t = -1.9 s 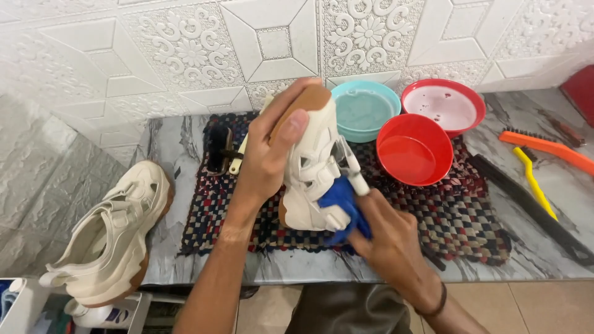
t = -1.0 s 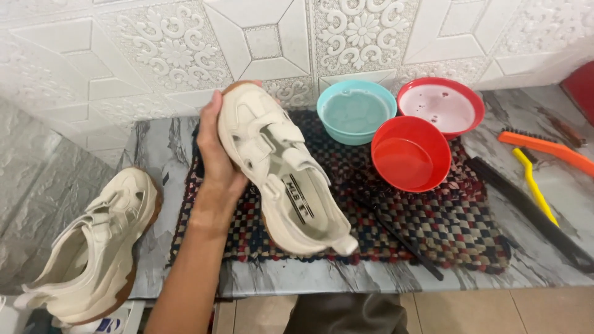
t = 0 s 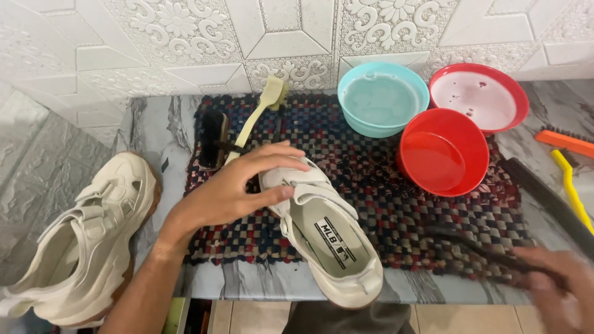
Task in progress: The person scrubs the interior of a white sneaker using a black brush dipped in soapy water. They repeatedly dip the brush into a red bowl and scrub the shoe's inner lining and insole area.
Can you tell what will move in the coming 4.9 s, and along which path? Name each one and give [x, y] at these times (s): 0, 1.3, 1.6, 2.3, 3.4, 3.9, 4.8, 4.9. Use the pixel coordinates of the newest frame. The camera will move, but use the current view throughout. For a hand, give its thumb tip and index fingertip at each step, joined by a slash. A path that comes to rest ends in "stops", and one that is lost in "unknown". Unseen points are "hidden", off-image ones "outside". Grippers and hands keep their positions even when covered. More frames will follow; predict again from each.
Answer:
white strapped sneaker: [317, 223] [318, 198] [318, 205] [320, 213] [328, 211] [320, 205] [316, 211] [315, 209]
slim black brush: [492, 253] hidden hidden [499, 77] [450, 91] [464, 82] [482, 107] [487, 111]
left hand: [292, 192]/[310, 173] [273, 167]/[272, 186] [287, 194]/[314, 185] [300, 183]/[341, 168] [320, 170]/[342, 162] [302, 180]/[350, 159] [280, 175]/[328, 164] [283, 176]/[327, 166]

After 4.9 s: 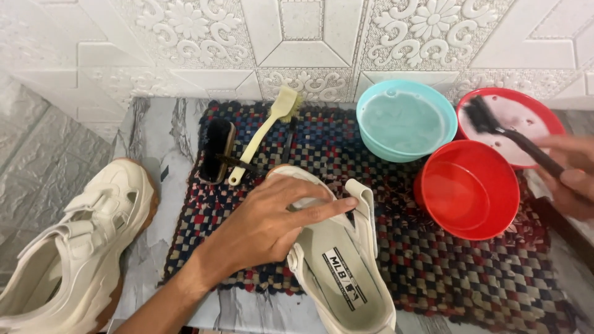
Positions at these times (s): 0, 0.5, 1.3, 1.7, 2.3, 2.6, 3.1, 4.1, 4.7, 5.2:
white strapped sneaker: [332, 250] [333, 258] [338, 233] [337, 237] [338, 232] [332, 234] [337, 238] [331, 241] [336, 240] [331, 243]
slim black brush: [522, 142] [545, 236] [548, 217] [523, 233] [543, 225] [535, 224] [541, 207] [357, 246] [350, 219] [346, 218]
left hand: [297, 206]/[350, 202] [305, 216]/[353, 206] [319, 196]/[358, 188] [325, 200]/[335, 201] [323, 197]/[351, 184] [323, 192]/[348, 181] [327, 189]/[338, 168] [328, 183]/[339, 175] stops
right hand: [557, 174]/[529, 142] [573, 260]/[561, 241] [565, 239]/[561, 217] [536, 246]/[537, 232] [566, 248]/[569, 229] [556, 245]/[558, 228] [580, 235]/[577, 222] [411, 282]/[361, 245] [418, 278]/[355, 231] [409, 269]/[368, 238]

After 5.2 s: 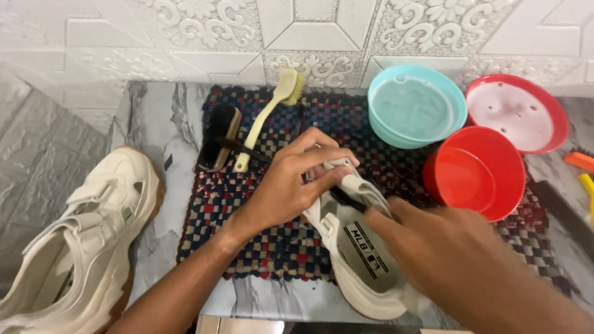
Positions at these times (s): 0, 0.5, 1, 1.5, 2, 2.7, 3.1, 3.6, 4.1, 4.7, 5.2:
slim black brush: [360, 206] [421, 252] [572, 125] [591, 106] [458, 107] [538, 156] [520, 205] [540, 186] [384, 214] [368, 200] [353, 195]
left hand: [346, 172]/[358, 163] [348, 172]/[363, 160] [350, 174]/[361, 159] [341, 202]/[365, 167] [360, 204]/[361, 179] [363, 197]/[358, 174] [361, 197]/[359, 176] [370, 187]/[361, 171] [372, 180]/[360, 170] [373, 176]/[362, 170] [370, 169]/[364, 170]
right hand: [424, 254]/[384, 225] [468, 297]/[452, 269] [575, 130]/[576, 131] outside [475, 105]/[467, 105] [575, 178]/[568, 164] [534, 221]/[528, 207] [581, 210]/[578, 200] [418, 242]/[393, 237] [398, 235]/[381, 234] [384, 234]/[373, 238]

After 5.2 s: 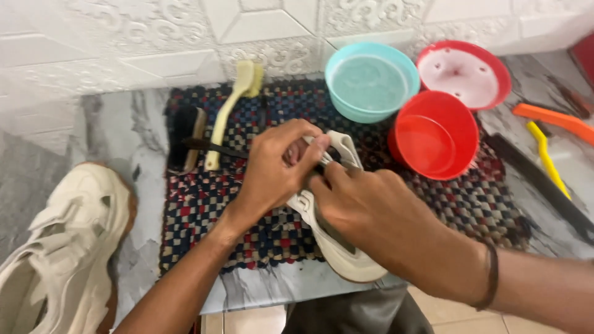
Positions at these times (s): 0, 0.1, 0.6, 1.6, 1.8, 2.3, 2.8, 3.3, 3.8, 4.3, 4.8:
white strapped sneaker: [314, 209] [328, 202] [321, 201] [330, 193] [333, 196] [329, 196] [331, 195] [332, 197] [339, 203] stops
slim black brush: [320, 171] [344, 184] [337, 181] [349, 186] [344, 182] [347, 183] [330, 205] [327, 199] [505, 79] [517, 64] [405, 65]
right hand: [354, 202]/[344, 208] [377, 216]/[360, 217] [374, 216]/[355, 215] [393, 214]/[354, 197] [391, 209]/[358, 203] [387, 209]/[352, 199] [392, 216]/[366, 227] [387, 211]/[375, 221] [521, 80]/[525, 83] [530, 66]/[538, 69] [415, 72]/[414, 74]

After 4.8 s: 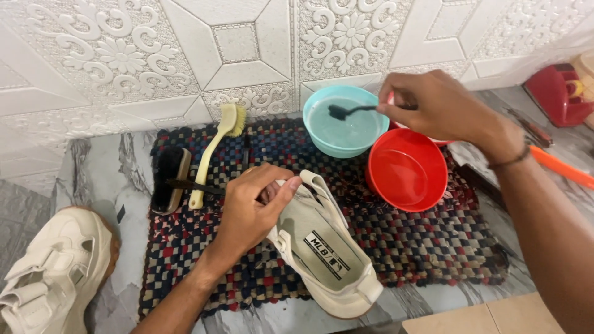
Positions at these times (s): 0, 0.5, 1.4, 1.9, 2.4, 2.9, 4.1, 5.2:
white strapped sneaker: [316, 239] [315, 239] [317, 240] [316, 237] [310, 232] [304, 234] [313, 233] [297, 245]
slim black brush: [373, 109] [449, 131] [452, 184] [349, 253] [306, 231] [302, 231] [321, 238] [290, 204]
left hand: [298, 182]/[297, 181] [300, 183]/[297, 181] [301, 181]/[298, 182] [302, 179]/[299, 182] [302, 177]/[301, 182] [300, 179]/[297, 182] [235, 164]/[262, 170] [251, 168]/[288, 176]
right hand: [382, 114]/[382, 115] [462, 152]/[465, 138] [465, 203]/[466, 190] [375, 266]/[366, 252] [354, 248]/[346, 256] [339, 249]/[338, 252] [357, 254]/[330, 256] [318, 219]/[300, 220]

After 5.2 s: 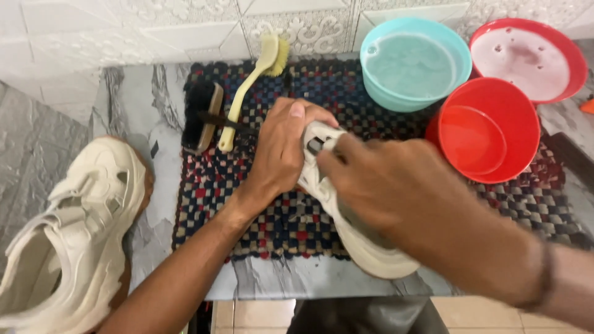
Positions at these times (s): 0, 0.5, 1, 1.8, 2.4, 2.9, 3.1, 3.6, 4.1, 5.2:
white strapped sneaker: [339, 204] [360, 190] [363, 193] [353, 198] [343, 201] [366, 198] [362, 195] [370, 186] stops
slim black brush: [336, 156] [364, 155] [385, 159] [331, 141] [339, 155] [355, 166] [355, 203] outside outside [518, 28]
left hand: [296, 106]/[335, 123] [306, 109]/[338, 122] [310, 103]/[342, 124] [310, 107]/[342, 124] [309, 109]/[340, 123] [311, 111]/[341, 127] [313, 112]/[343, 126] [308, 103]/[334, 111] [291, 98]/[311, 112] [285, 91]/[309, 101]
right hand: [367, 178]/[346, 176] [400, 194]/[385, 182] [424, 186]/[391, 188] [351, 169]/[348, 163] [361, 178]/[351, 176] [426, 189]/[378, 159] [401, 212]/[413, 216] outside outside/[592, 63] [522, 43]/[530, 27]

